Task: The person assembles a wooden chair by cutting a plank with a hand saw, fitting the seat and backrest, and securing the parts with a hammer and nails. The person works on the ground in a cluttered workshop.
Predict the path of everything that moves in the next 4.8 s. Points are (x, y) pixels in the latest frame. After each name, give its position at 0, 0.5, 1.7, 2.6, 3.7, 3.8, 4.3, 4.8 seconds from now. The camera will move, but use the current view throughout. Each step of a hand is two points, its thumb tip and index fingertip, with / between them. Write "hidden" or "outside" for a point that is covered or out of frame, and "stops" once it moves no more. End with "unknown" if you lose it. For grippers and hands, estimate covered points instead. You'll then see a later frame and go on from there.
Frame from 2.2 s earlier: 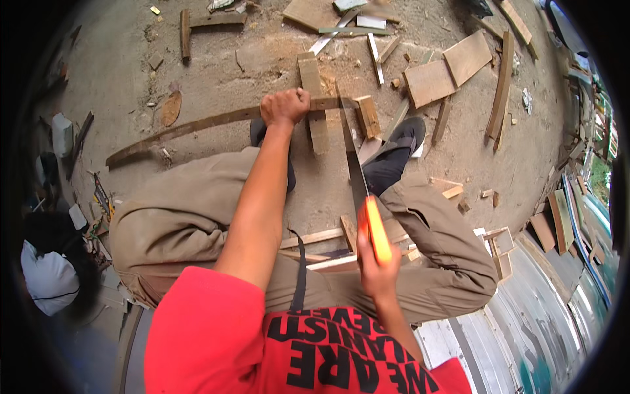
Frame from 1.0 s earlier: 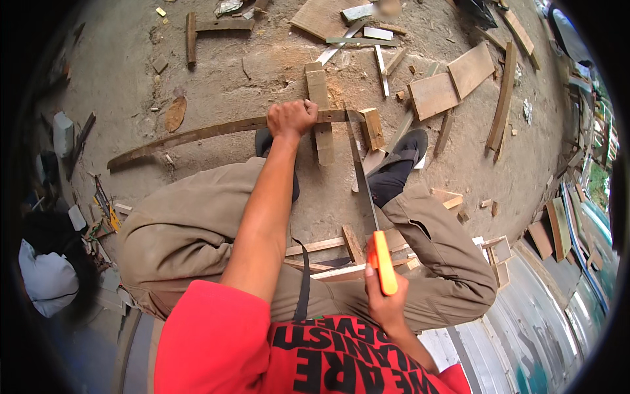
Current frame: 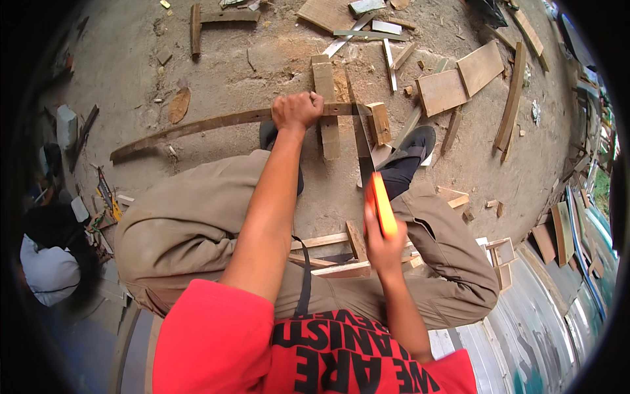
hand saw with orange handle: (368, 169) (363, 159) (368, 190) (365, 167) (372, 212) (368, 176) (360, 161) (365, 171)
right hand: (367, 211)/(368, 230) (351, 200)/(354, 216) (360, 234)/(361, 250) (355, 203)/(357, 223) (364, 249)/(364, 263) (360, 220)/(361, 235) (353, 201)/(357, 217) (357, 210)/(360, 226)

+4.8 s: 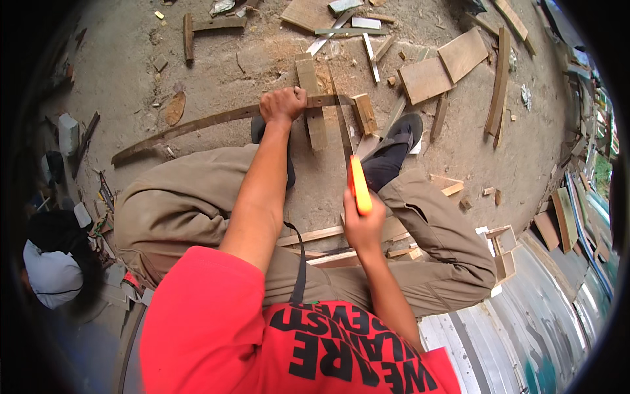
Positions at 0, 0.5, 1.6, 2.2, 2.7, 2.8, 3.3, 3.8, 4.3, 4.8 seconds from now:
hand saw with orange handle: (350, 155) (356, 183) (349, 142) (358, 205) (352, 201) (348, 180) (350, 150) (350, 151) (354, 158) (360, 191)
right hand: (345, 193)/(349, 209) (351, 236)/(355, 252) (343, 178)/(347, 196) (351, 256)/(354, 269) (344, 241)/(346, 256) (339, 225)/(343, 242) (346, 189)/(347, 202) (343, 192)/(347, 205) (348, 203)/(351, 216) (353, 241)/(356, 253)

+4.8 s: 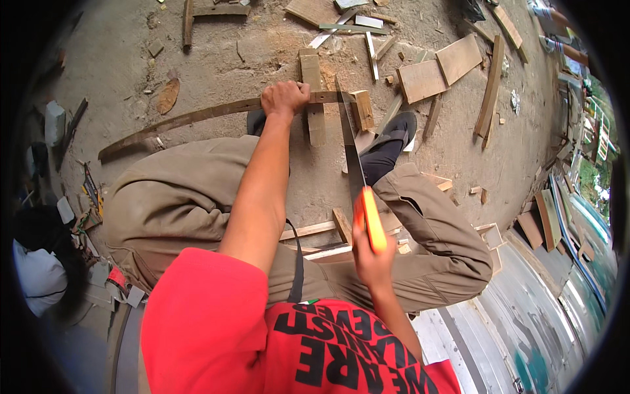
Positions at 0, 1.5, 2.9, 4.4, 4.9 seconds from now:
hand saw with orange handle: (358, 179) (355, 152) (389, 73) stops
long dark wooden plank: (224, 109) (224, 107) (184, 126) outside (323, 361)
left hand: (302, 84)/(292, 92) (298, 81)/(288, 87) (287, 61)/(253, 88) unknown
right hand: (354, 229)/(357, 241) (354, 191)/(355, 205) (321, 103)/(330, 90) (256, 296)/(262, 270) (288, 298)/(310, 281)

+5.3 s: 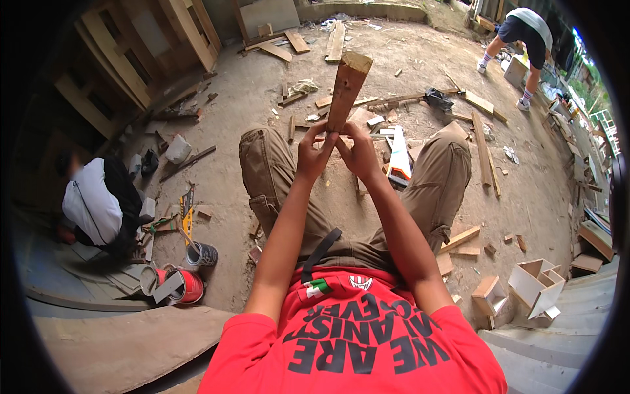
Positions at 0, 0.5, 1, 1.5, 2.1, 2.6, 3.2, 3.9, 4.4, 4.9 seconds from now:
long dark wooden plank: (338, 116) (351, 111) (354, 113) (338, 119) (326, 108) (281, 116) (317, 114) (320, 110) (321, 107) (328, 102)
left hand: (336, 134)/(331, 122) (326, 134)/(333, 130) (344, 137)/(335, 117) (347, 127)/(343, 119) (344, 115)/(336, 105) (251, 81)/(265, 77) (324, 108)/(324, 104) (300, 95)/(316, 86) (305, 96)/(322, 90) (327, 102)/(333, 101)
right hand: (334, 137)/(337, 126) (341, 130)/(345, 124) (343, 134)/(345, 126) (332, 149)/(333, 133) (325, 152)/(340, 119) (318, 174)/(327, 151) (324, 162)/(333, 153) (328, 164)/(337, 152) (330, 165)/(339, 152) (331, 157)/(341, 144)

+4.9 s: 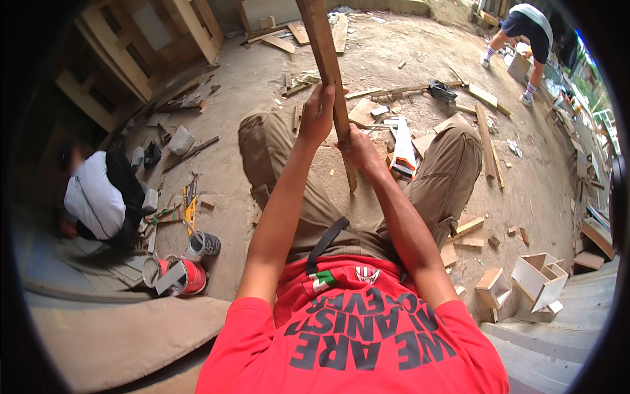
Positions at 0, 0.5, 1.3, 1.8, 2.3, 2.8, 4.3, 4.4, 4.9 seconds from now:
long dark wooden plank: (334, 89) (365, 86) (434, 35) (429, 81) (392, 135) (370, 118) (212, 118) (209, 113) (388, 55)
wooden chair: hidden hidden (373, 297) (373, 297) (358, 313) (366, 267) (307, 120) stops
left hand: (333, 87)/(339, 87) (373, 105)/(368, 104) (421, 59)/(427, 62) (384, 68)/(380, 76) (344, 106)/(341, 108) (315, 98)/(315, 101) (218, 122)/(215, 125) (220, 119)/(216, 121) (358, 52)/(356, 44)
right hand: (336, 144)/(346, 131) (354, 135)/(370, 127) (412, 87)/(428, 86) (375, 277)/(384, 302) (352, 367)/outside (352, 282)/(356, 293) (314, 104)/(314, 124) (317, 98)/(322, 115) (328, 95)/(337, 86)

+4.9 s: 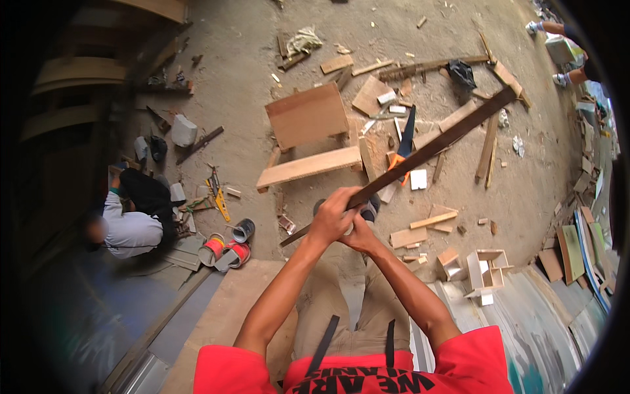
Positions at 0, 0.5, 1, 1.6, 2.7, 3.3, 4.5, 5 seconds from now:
long dark wooden plank: (394, 174) (467, 153) (393, 162) (344, 88) (338, 126) stops
wooden chair: (312, 140) (312, 140) (310, 149) (301, 139) (302, 157) (301, 163) stops
left hand: (360, 206)/(360, 189) (286, 194)/(284, 189) (273, 171)/(267, 163) (238, 144)/(248, 140) (244, 152)/(251, 145) (256, 153)/(262, 157) (242, 162)/(265, 153) (243, 163)/(264, 155)
right hand: (332, 234)/(339, 203) (439, 176)/(452, 173) (371, 151)/(386, 128) (341, 95)/(341, 94) (333, 127)/(334, 126) (335, 134)/(338, 130) (334, 129)/(339, 131) (336, 132)/(339, 139)

